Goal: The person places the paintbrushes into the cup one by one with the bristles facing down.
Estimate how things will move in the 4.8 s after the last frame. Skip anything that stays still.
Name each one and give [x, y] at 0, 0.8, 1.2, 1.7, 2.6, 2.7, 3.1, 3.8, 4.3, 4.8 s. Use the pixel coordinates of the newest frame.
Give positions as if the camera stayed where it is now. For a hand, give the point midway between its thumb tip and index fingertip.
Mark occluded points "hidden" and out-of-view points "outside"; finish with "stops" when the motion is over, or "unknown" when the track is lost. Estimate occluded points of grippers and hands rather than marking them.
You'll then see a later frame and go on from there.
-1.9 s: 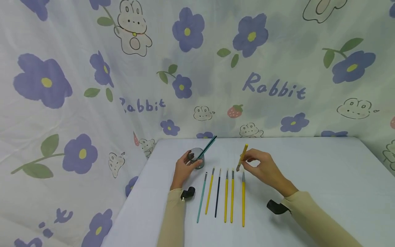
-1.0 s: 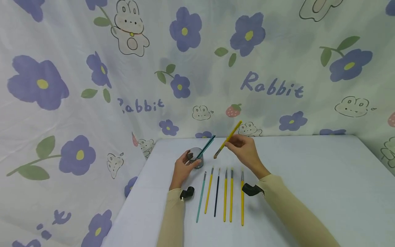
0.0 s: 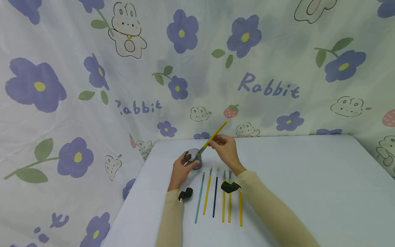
yellow paintbrush with brown bristles: [212, 138] [207, 142] [206, 144] [204, 148] stops
yellow paintbrush with pale bristles: [241, 200] [241, 200] [241, 200] [241, 200] [241, 200] [241, 200] [241, 200] [238, 201] [239, 199] [229, 177]
right hand: [203, 141] [198, 145] [196, 148] [200, 153] [226, 171] [228, 174] [233, 188] [236, 202] [236, 199] [227, 179]

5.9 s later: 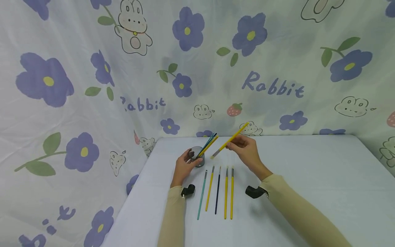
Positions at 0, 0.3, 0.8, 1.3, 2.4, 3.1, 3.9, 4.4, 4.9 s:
yellow paintbrush with pale bristles: [230, 141] [226, 139] [220, 138] [215, 138] [208, 145] stops
yellow flat paintbrush: [233, 193] [233, 193] [233, 193] [233, 193] [233, 193] [233, 193] [236, 197] stops
right hand: [222, 143] [218, 141] [213, 139] [206, 140] [207, 156] [224, 183] [230, 199] [230, 202] [230, 198]

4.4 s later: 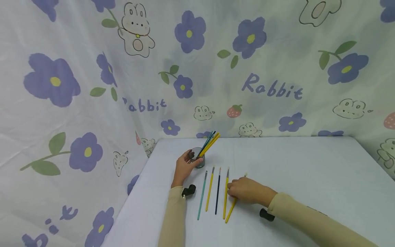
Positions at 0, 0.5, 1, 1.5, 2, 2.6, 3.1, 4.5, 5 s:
yellow flat paintbrush: [236, 198] [236, 196] [227, 180] [225, 155] [220, 140] [215, 138] [213, 140] [208, 144] [208, 144]
right hand: [229, 200] [229, 196] [223, 181] [219, 159] [213, 143] [208, 138] [207, 141] [206, 153] [211, 165]

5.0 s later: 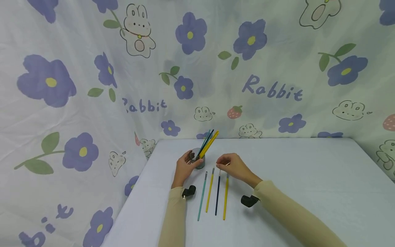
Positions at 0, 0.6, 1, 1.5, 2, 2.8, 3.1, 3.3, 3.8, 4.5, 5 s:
yellow round paintbrush: [226, 194] [226, 194] [226, 194] [229, 195] [229, 196] [225, 188] [225, 185] [224, 180] [224, 161] [221, 148] [219, 144]
right hand: [210, 166] [217, 187] [220, 196] [222, 200] [221, 199] [220, 189] [219, 187] [218, 183] [217, 163] [215, 149] [212, 145]

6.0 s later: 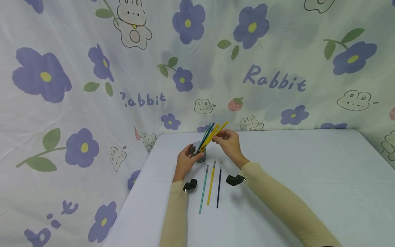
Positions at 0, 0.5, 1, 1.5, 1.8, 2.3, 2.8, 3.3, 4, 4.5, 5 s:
yellow round paintbrush: [214, 136] [211, 137] [210, 138] [209, 140] [208, 144] stops
dark navy paintbrush: [219, 185] [219, 185] [219, 185] [219, 185] [219, 185] [219, 185] [219, 185] [219, 185] [222, 189] [224, 190] [218, 185]
right hand: [208, 136] [205, 138] [203, 141] [202, 145] [202, 147] [209, 155] [213, 174] [213, 185] [215, 193] [215, 195] [213, 186]

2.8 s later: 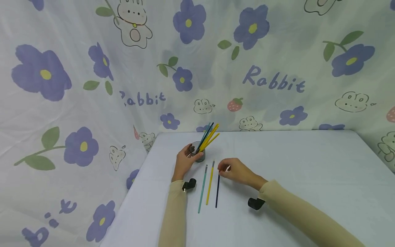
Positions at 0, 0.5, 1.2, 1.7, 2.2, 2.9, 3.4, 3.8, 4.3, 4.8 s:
dark navy paintbrush: [218, 185] [218, 185] [221, 189] [224, 190] [218, 184] [214, 164] [215, 149] [216, 141] [213, 135] [211, 137]
right hand: [212, 174] [212, 184] [214, 192] [214, 195] [212, 185] [208, 168] [209, 153] [209, 144] [206, 138] [205, 137]

